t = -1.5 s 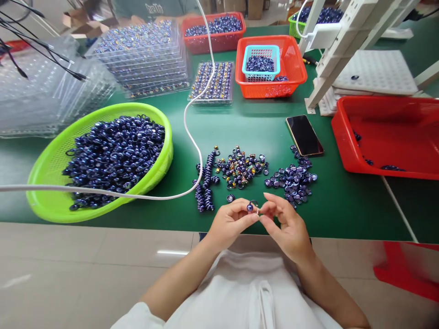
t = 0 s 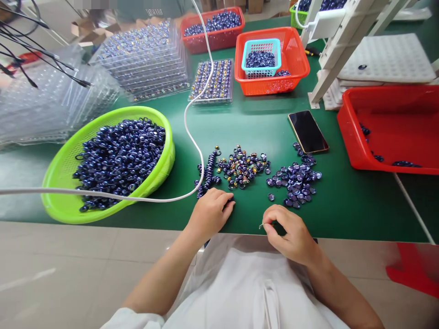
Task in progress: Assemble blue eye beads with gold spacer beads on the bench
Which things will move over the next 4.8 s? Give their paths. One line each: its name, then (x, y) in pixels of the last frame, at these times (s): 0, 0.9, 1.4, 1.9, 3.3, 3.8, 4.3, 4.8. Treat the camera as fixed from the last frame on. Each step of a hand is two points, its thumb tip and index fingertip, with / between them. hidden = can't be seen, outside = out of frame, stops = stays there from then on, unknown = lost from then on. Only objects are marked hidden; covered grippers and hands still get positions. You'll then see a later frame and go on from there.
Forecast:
blue eye bead assembly with metal ring: (262, 225) (260, 223) (259, 212) (259, 214) (260, 220) (252, 215) (256, 216) (262, 213)
round blue bead cap: (231, 199) (256, 202) (257, 212) (257, 214) hidden hidden hidden hidden
left hand: (233, 201)/(234, 198) (258, 208)/(254, 201) (260, 218)/(259, 209) (260, 220)/(258, 211) (261, 223)/(263, 214) (255, 212)/(253, 209) (257, 215)/(257, 212) (263, 218)/(263, 209)
right hand: (268, 225)/(269, 230) (266, 225)/(264, 226) (272, 212)/(270, 216) (270, 216)/(268, 217) (261, 214)/(267, 216) (272, 210)/(268, 211) (262, 225)/(256, 222) (267, 211)/(267, 215)

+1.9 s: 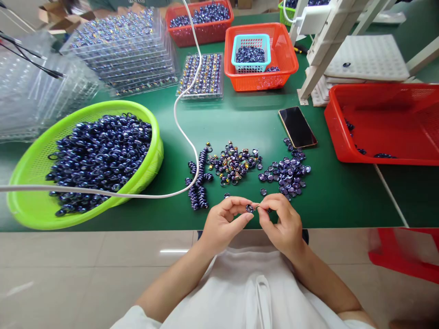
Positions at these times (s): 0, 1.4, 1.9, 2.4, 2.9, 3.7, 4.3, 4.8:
blue eye bead assembly with metal ring: (251, 208) (252, 214) (245, 209) (249, 210) (255, 207) (254, 212) (256, 215) (249, 219)
left hand: (253, 214)/(251, 205) (253, 217)/(256, 208) (247, 206)/(246, 204) (249, 210)/(249, 207) (255, 212)/(256, 203) (257, 212)/(256, 208) (259, 217)/(258, 212) (252, 207)/(253, 210)
right hand: (262, 210)/(260, 211) (253, 208)/(260, 210) (264, 203)/(260, 205) (254, 219)/(248, 216) (259, 205)/(260, 208) (261, 213)/(253, 211) (261, 212)/(262, 218) (264, 216)/(257, 214)

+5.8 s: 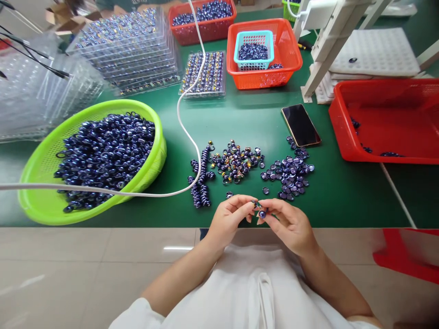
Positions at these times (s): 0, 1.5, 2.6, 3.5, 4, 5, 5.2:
left hand: (254, 204)/(257, 203) (254, 209)/(258, 206) (257, 213)/(261, 214) (255, 206)/(256, 204) (256, 206)/(256, 203) (258, 206)/(259, 205) (253, 208)/(254, 205)
right hand: (266, 217)/(260, 204) (264, 211)/(257, 209) (265, 210)/(262, 213) (283, 195)/(278, 190) (288, 201)/(282, 199) (271, 209)/(263, 206) (267, 206)/(263, 202)

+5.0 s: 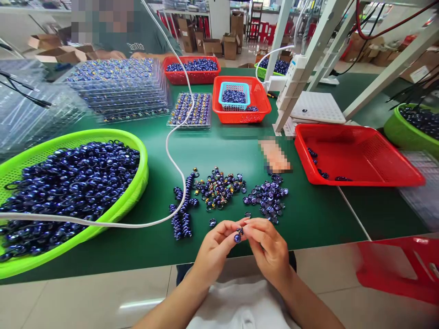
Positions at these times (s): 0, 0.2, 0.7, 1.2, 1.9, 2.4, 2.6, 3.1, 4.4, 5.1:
blue eye bead assembly with metal ring: (239, 236) (234, 236) (230, 236) (225, 238) (234, 235) (235, 236) (235, 235) (241, 234) (239, 243) (240, 231)
left hand: (239, 232)/(241, 231) (235, 235)/(236, 232) (229, 234)/(231, 231) (226, 235)/(228, 231) (233, 232)/(233, 228) (235, 232)/(235, 226) (236, 231)/(236, 225) (237, 239)/(242, 231) (233, 242)/(241, 235) (238, 235)/(240, 233)
right hand: (252, 234)/(244, 231) (249, 231)/(244, 227) (247, 233)/(247, 227) (244, 238)/(240, 233) (241, 235)/(241, 233) (244, 236)/(243, 234) (242, 236)/(242, 233) (243, 233)/(242, 229) (239, 239)/(236, 235) (247, 234)/(240, 230)

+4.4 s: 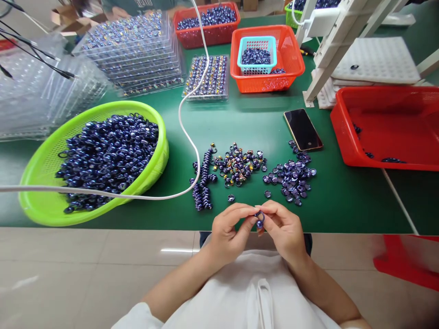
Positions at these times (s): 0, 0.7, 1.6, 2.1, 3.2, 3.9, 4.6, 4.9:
blue eye bead assembly with metal ring: (259, 220) (260, 209) (258, 221) (253, 220) hidden hidden hidden hidden
blue and gold bead with metal ring: hidden hidden hidden hidden hidden hidden (255, 210) (265, 198)
left hand: (254, 219)/(262, 213) (258, 213)/(260, 211) (269, 233)/(270, 213) (262, 232)/(261, 213) (235, 202)/(239, 200) (236, 209)/(244, 207) (235, 207)/(242, 204) (242, 208)/(248, 197)
right hand: (260, 217)/(257, 212) (267, 213)/(261, 208) (262, 226)/(254, 222) (256, 225)/(248, 219) (251, 202)/(241, 193) (265, 206)/(246, 201) (258, 212)/(256, 212) (273, 200)/(268, 203)

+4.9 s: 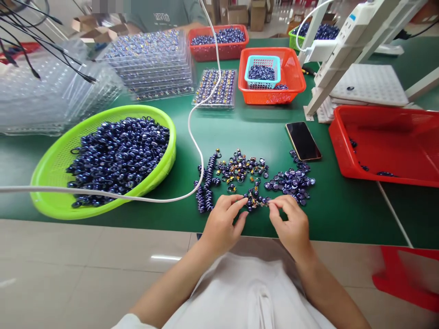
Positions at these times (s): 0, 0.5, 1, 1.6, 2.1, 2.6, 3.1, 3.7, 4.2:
blue and gold bead with metal ring: (266, 203) (266, 208) (264, 231) (254, 241) (256, 232) (257, 228) (258, 221) stops
left hand: (244, 212)/(250, 201) (262, 216)/(264, 209) (262, 231)/(262, 232) (259, 249)/(258, 251) (237, 208)/(240, 207) (244, 210)/(245, 208) (254, 216)/(258, 208) (258, 223)/(263, 214) (258, 224)/(265, 216)
right hand: (273, 205)/(269, 208) (275, 207)/(270, 216) (258, 235)/(253, 223) (261, 243)/(256, 246) (263, 233)/(262, 236) (262, 230)/(259, 231) (265, 224)/(263, 226) (264, 216)/(263, 219) (261, 218)/(263, 223)

